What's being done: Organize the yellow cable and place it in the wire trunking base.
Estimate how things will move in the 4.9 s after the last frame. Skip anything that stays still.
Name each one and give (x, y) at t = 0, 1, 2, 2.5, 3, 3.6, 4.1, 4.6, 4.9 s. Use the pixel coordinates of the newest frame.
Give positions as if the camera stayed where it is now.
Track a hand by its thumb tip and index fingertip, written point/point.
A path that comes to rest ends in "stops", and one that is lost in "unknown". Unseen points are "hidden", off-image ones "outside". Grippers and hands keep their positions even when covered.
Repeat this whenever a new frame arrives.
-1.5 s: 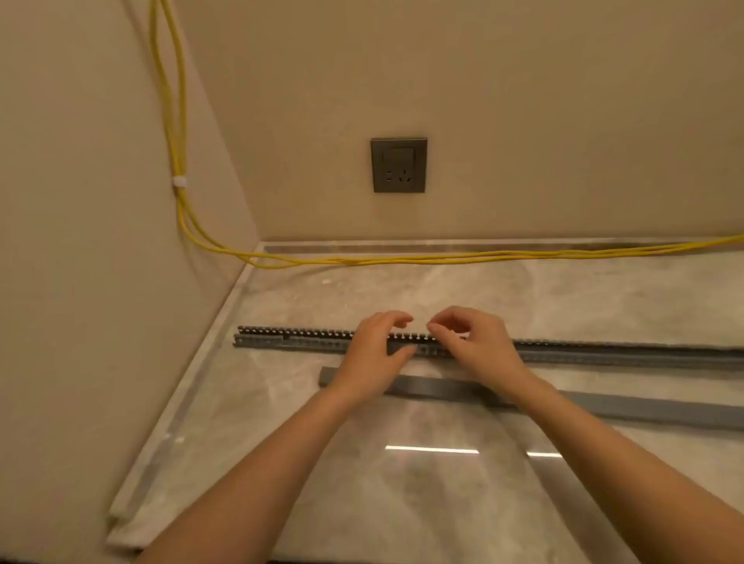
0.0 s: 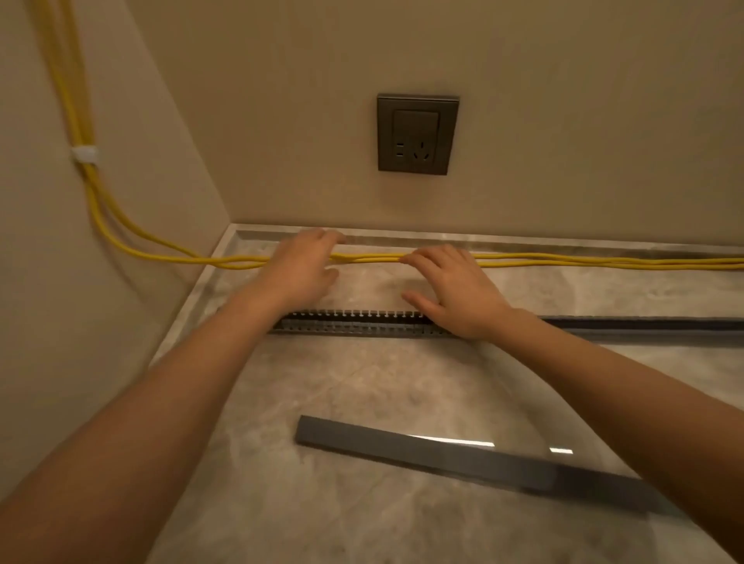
yellow cable: (366, 258) (284, 289) (249, 313) (247, 311) (249, 313) (253, 317) (257, 322) (266, 323) (230, 325)
left hand: (339, 265)/(343, 234) (233, 299)/(218, 324) (219, 303)/(222, 302) (208, 305)/(216, 300) (216, 305)/(226, 297) (213, 324)/(222, 315) (231, 337)/(241, 315) (238, 333)/(237, 323) (304, 304)/(305, 268)
right hand: (403, 289)/(402, 256) (328, 280)/(343, 275) (298, 305)/(292, 299) (310, 319)/(297, 310) (322, 335)/(294, 312) (312, 344)/(292, 308) (308, 349)/(293, 312) (301, 353)/(293, 300) (323, 334)/(309, 284)

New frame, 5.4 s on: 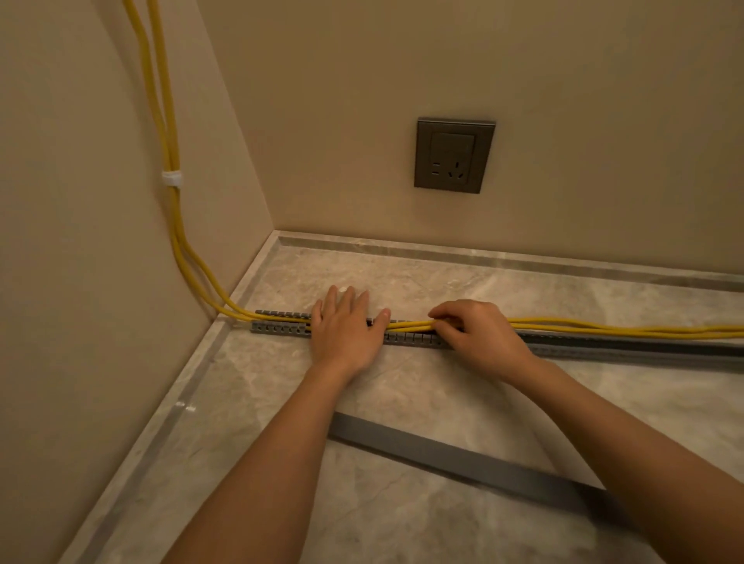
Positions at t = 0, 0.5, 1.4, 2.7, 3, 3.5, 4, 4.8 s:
yellow cable: (401, 326) (411, 328) (421, 334) (398, 332) stops
left hand: (384, 307)/(366, 286) (388, 309)/(371, 289) (400, 302)/(391, 274) (493, 314)/(476, 284) (493, 312)/(476, 280) (493, 313)/(475, 283) (489, 314)/(475, 288) (537, 314)/(528, 303)
right hand: (433, 318)/(427, 311) (451, 330)/(465, 333) (459, 349)/(457, 299) (582, 325)/(597, 337) (579, 319)/(607, 332) (585, 333)/(576, 310) (582, 361)/(565, 326) (602, 353)/(591, 328)

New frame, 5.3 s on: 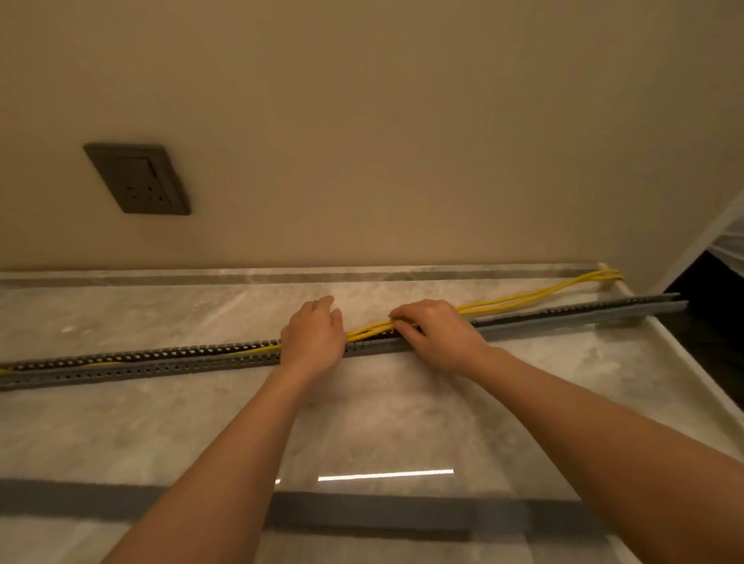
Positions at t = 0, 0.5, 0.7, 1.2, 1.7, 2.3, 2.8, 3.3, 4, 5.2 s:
yellow cable: (253, 351) (236, 352) (232, 352) (227, 355) (235, 353) (246, 353) (294, 345) (329, 343) (327, 342) (411, 335)
left hand: (333, 307)/(328, 294) (319, 324)/(301, 311) (320, 324)/(299, 307) (322, 323)/(299, 308) (359, 335)/(348, 308) (401, 355)/(390, 331) (468, 304)/(461, 285) (493, 312)/(477, 289) (497, 316)/(479, 288) (582, 338)/(573, 293)
right hand: (396, 318)/(390, 315) (439, 303)/(464, 314) (441, 299)/(472, 307) (452, 320)/(487, 320) (463, 342)/(457, 324) (435, 363)/(432, 317) (500, 314)/(486, 310) (547, 286)/(561, 303) (561, 305)/(590, 304) (580, 280)/(553, 286)

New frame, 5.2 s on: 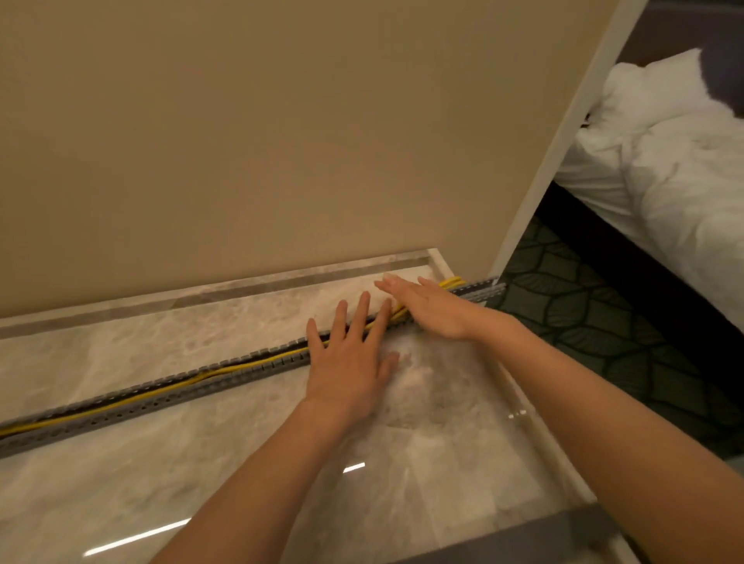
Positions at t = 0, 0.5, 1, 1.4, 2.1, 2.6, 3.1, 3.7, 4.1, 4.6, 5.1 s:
yellow cable: (174, 386) (206, 379) (201, 380) (206, 377) (206, 371) (215, 367) (216, 366) (217, 365) (220, 362) (227, 354) outside
left hand: (395, 345)/(385, 295) (402, 347)/(389, 297) (402, 347)/(390, 297) (402, 348)/(390, 297) (408, 342)/(391, 291) (447, 340)/(430, 294) (447, 348)/(426, 303) (445, 342)/(425, 298) (439, 338)/(423, 300) (391, 357)/(373, 306) (238, 433)/(218, 369)
right hand: (382, 282)/(374, 285) (525, 226)/(467, 274) (496, 269)/(452, 301) (514, 247)/(471, 275) (510, 266)/(497, 285) (501, 267)/(498, 288) (479, 281)/(479, 262) (435, 327)/(435, 281) (432, 330)/(433, 280) (414, 341)/(413, 285) (240, 412)/(243, 349)

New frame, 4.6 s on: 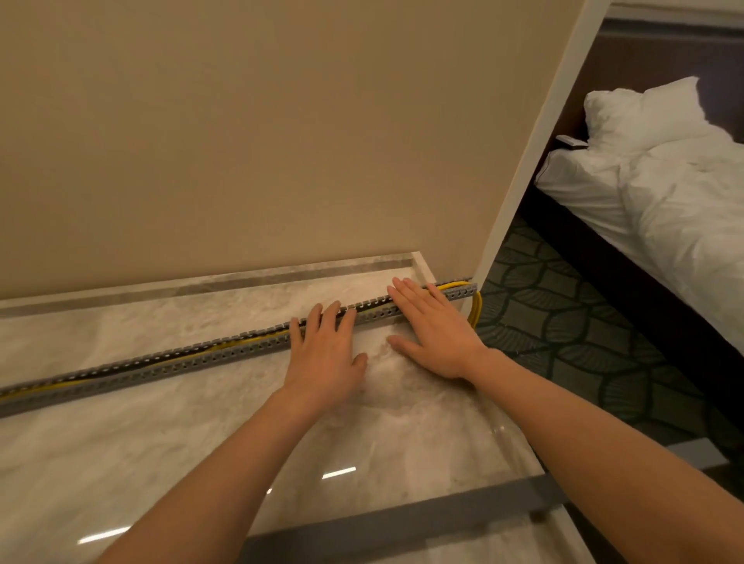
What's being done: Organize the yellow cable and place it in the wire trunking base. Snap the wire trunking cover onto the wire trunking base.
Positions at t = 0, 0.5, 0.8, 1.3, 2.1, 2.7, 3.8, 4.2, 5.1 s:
yellow cable: (221, 345) outside outside outside outside outside outside outside outside
slotted gray trunking base: (134, 373) (134, 373) (134, 373) (134, 373) (134, 373) (134, 373) (134, 373) (134, 373) (63, 389)
flat gray trunking cover: (337, 537) (337, 537) (337, 537) (337, 537) (201, 485) (220, 481) (167, 346) (167, 363) (161, 347)
left hand: (365, 344)/(351, 299) (217, 396)/(204, 342) outside outside outside outside outside outside outside
right hand: (387, 332)/(389, 281) (220, 378)/(227, 325) outside outside outside outside outside outside outside

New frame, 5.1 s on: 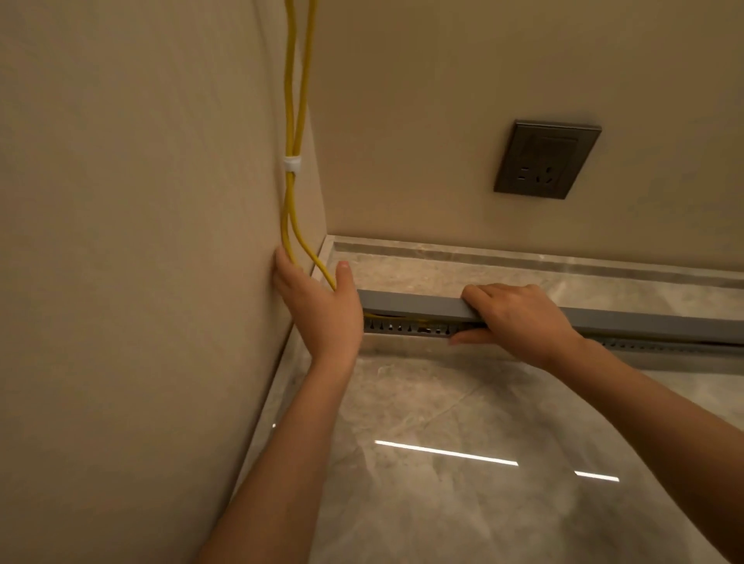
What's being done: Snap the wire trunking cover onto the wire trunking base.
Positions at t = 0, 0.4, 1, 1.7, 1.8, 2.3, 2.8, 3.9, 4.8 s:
yellow cable: (305, 247) (315, 256) (323, 277) (314, 278) (313, 277) (312, 279) (312, 279) (320, 281) (315, 285)
slotted gray trunking base: (604, 344) (615, 341) (620, 340) (614, 335) (620, 334) (643, 339) (639, 340) (659, 348) (670, 347)
flat gray trunking cover: (604, 322) (618, 320) (613, 318) (600, 317) (606, 318) (624, 321) (620, 324) (621, 329) (629, 333)
left hand: (340, 261)/(282, 247) (325, 268)/(342, 263) (356, 290)/(367, 299) (351, 286)/(365, 293) (352, 286)/(366, 292) (351, 288)/(366, 294) (354, 288)/(363, 296) (366, 290)/(387, 322) (364, 288)/(373, 339)
right hand: (447, 337)/(467, 308) (452, 335)/(475, 305) (456, 326)/(472, 303) (396, 300)/(390, 282) (396, 297)/(390, 281) (389, 296)/(379, 293) (390, 303)/(378, 289) (377, 280)/(391, 312) (350, 282)/(377, 324)

